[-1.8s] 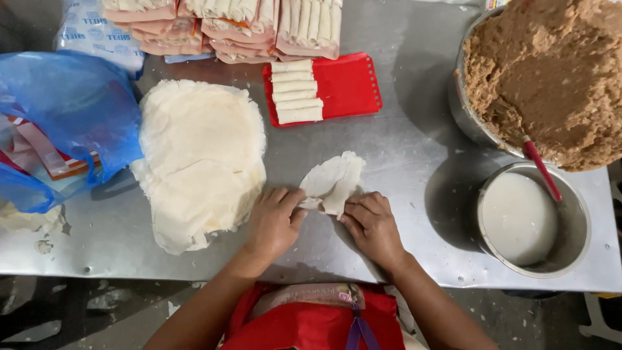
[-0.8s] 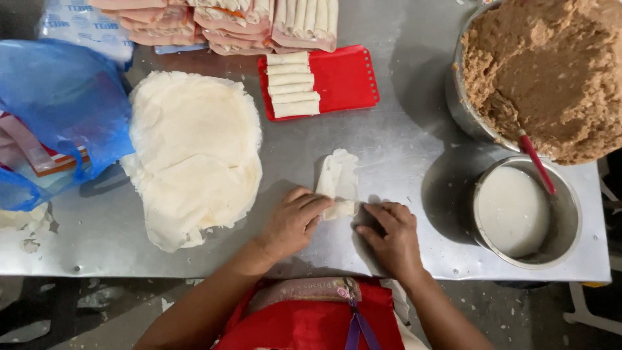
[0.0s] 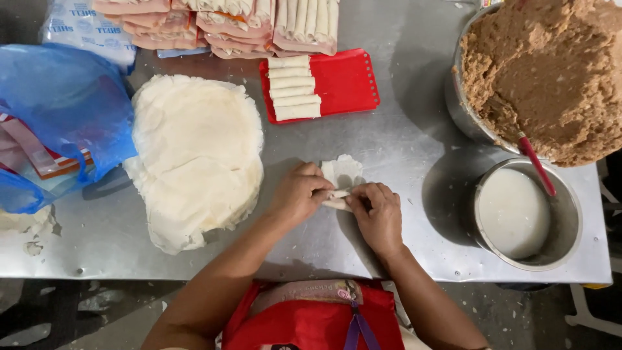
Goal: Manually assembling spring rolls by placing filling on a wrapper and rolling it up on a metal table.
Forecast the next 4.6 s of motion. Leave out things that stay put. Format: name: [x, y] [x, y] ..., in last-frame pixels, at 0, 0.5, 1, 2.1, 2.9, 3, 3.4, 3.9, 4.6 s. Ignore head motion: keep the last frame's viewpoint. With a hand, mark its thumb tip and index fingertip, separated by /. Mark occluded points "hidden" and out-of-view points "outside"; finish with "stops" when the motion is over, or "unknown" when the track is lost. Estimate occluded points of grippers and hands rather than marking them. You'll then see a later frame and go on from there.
spring roll with flared end: [339, 192] [342, 192] [340, 191] [340, 192] [339, 189] [340, 189] [340, 185] [343, 169] [354, 158]
left hand: [328, 191]/[330, 189] [337, 205]/[339, 201] [330, 206]/[338, 197] [332, 193]/[331, 193] [335, 193]/[332, 189] [336, 192]/[330, 189] [332, 181]/[334, 175] [331, 152]/[327, 156] [338, 162]/[346, 149]
right hand: [348, 198]/[353, 195] [353, 216]/[363, 193] [461, 215]/[467, 194] [342, 195]/[343, 192] [339, 196]/[344, 183] [338, 198]/[343, 184] [342, 185]/[345, 179] [356, 153]/[357, 155] [371, 164]/[367, 141]

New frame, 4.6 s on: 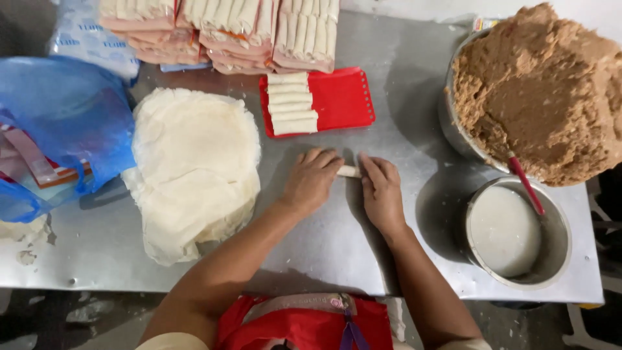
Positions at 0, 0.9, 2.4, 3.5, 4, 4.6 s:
spring roll with flared end: [349, 171] [338, 112] stops
torn wrapper made into a spring roll: hidden hidden [287, 203] [346, 148] [326, 198] [327, 196]
left hand: [334, 175]/[342, 163] [301, 163]/[292, 138] [279, 218]/[276, 209] [331, 165]/[338, 164] [314, 241]/[322, 238] [317, 239]/[325, 224]
right hand: [366, 178]/[362, 156] [341, 118]/[339, 108] [325, 178]/[319, 177] [368, 168]/[365, 163] [472, 187]/[470, 186] [486, 168]/[495, 144]

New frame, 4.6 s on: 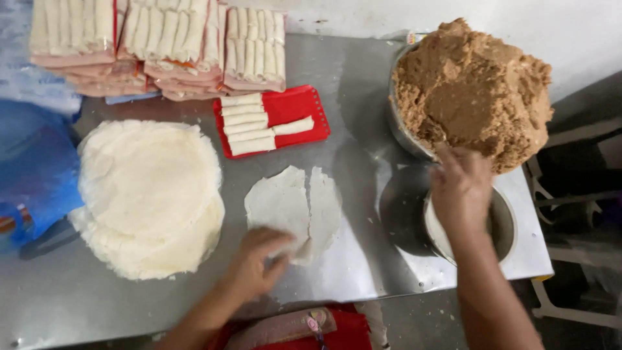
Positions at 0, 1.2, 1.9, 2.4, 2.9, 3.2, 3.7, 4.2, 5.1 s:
torn wrapper made into a spring roll: [294, 211] [298, 206] [298, 210] [298, 210] [298, 210] [298, 210] [298, 210] [298, 210] [305, 203]
red-handled fork: [458, 167] [458, 167] [457, 162] [459, 143] [385, 206] [339, 243] [356, 235] [339, 223] [458, 159]
left hand: [288, 256]/[294, 240] [294, 249]/[309, 231] [294, 254]/[303, 248] [295, 256]/[303, 249] [294, 257]/[302, 247] [297, 257]/[300, 253] [297, 258]/[298, 257] [297, 261]/[299, 257] [303, 216]/[307, 197]
right hand: [436, 167]/[440, 145] [313, 236]/[318, 224] [457, 174]/[464, 154] [478, 156]/[456, 140] [403, 220]/[392, 199] [358, 251]/[344, 243] [370, 237]/[352, 233] [357, 235]/[345, 226] [470, 176]/[467, 148]

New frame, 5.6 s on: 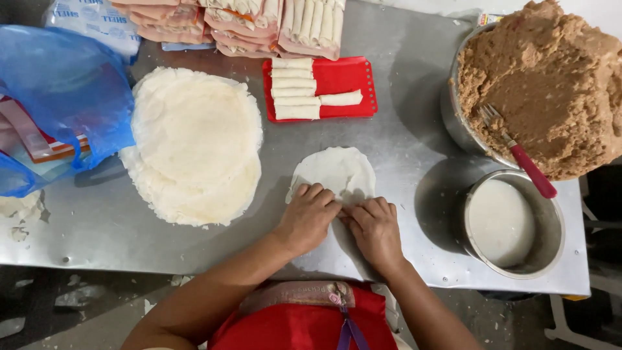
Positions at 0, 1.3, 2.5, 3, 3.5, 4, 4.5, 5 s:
torn wrapper made into a spring roll: [334, 185] [327, 187] [343, 189] [335, 187] [342, 183] [341, 181] [343, 174] [343, 176]
left hand: [332, 212]/[333, 213] [290, 206]/[290, 194] [336, 214]/[342, 204] [333, 214]/[341, 203] [334, 188]/[331, 191] [333, 182]/[335, 182] [335, 182]/[336, 176] [331, 168]/[330, 168]
right hand: [347, 218]/[346, 211] [337, 215]/[338, 207] [360, 204]/[363, 175] [334, 179]/[334, 155] [343, 202]/[350, 189] [347, 188]/[351, 186] [341, 190]/[345, 174] [353, 175]/[356, 175]

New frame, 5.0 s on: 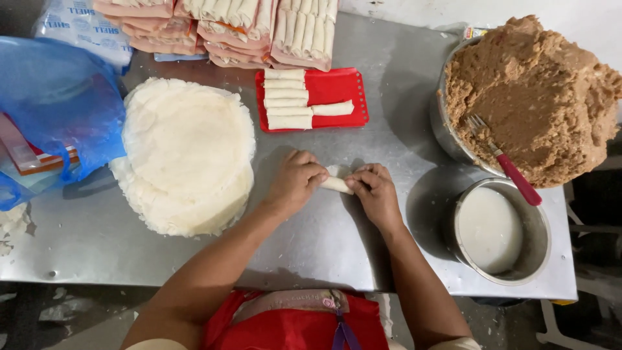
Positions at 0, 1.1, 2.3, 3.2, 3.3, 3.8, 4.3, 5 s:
torn wrapper made into a spring roll: [336, 183] [347, 171] [337, 116] stops
thin bunch of round wrappers: hidden [194, 140] [194, 140] [319, 168] [341, 169] [353, 173] [437, 172] [336, 171]
thick bunch of round wrappers: hidden hidden hidden [296, 177] [324, 173] [302, 182] [212, 177] [201, 177]
left hand: [324, 175]/[324, 175] [340, 165]/[344, 160] [260, 193]/[244, 125] [289, 178]/[287, 169] [324, 187]/[316, 169] [290, 185]/[290, 175] [181, 175]/[142, 145] [298, 176]/[304, 176]
right hand: [347, 182]/[349, 182] [355, 178]/[361, 156] [375, 131]/[373, 121] [306, 220]/[344, 158] [290, 224]/[329, 160] [365, 162]/[358, 167] [466, 164]/[462, 163] [305, 219]/[321, 181]

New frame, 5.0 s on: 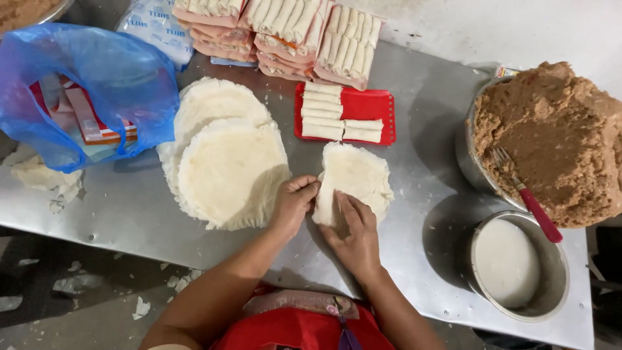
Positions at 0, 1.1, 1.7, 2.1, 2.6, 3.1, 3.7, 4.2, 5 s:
thin bunch of round wrappers: [355, 187] [362, 188] [360, 189] [371, 189] [414, 195] [385, 194] [365, 192] [373, 194] [480, 224]
single translucent wrapper: hidden hidden [337, 203] [327, 180] [332, 180] [324, 177] stops
left hand: [319, 186]/[324, 187] [350, 213]/[338, 181] [353, 198]/[337, 183] [313, 187]/[308, 158] [344, 213]/[337, 177] [371, 225]/[366, 195] [358, 191]/[346, 177] [321, 189]/[312, 159] [361, 225]/[349, 180]
right hand: [320, 228]/[341, 193] [358, 194]/[352, 187] [359, 202]/[354, 196] [389, 193]/[383, 189] [453, 205]/[452, 198] [404, 184]/[399, 180] [378, 191]/[372, 187] [386, 186]/[387, 180] [527, 235]/[552, 211]

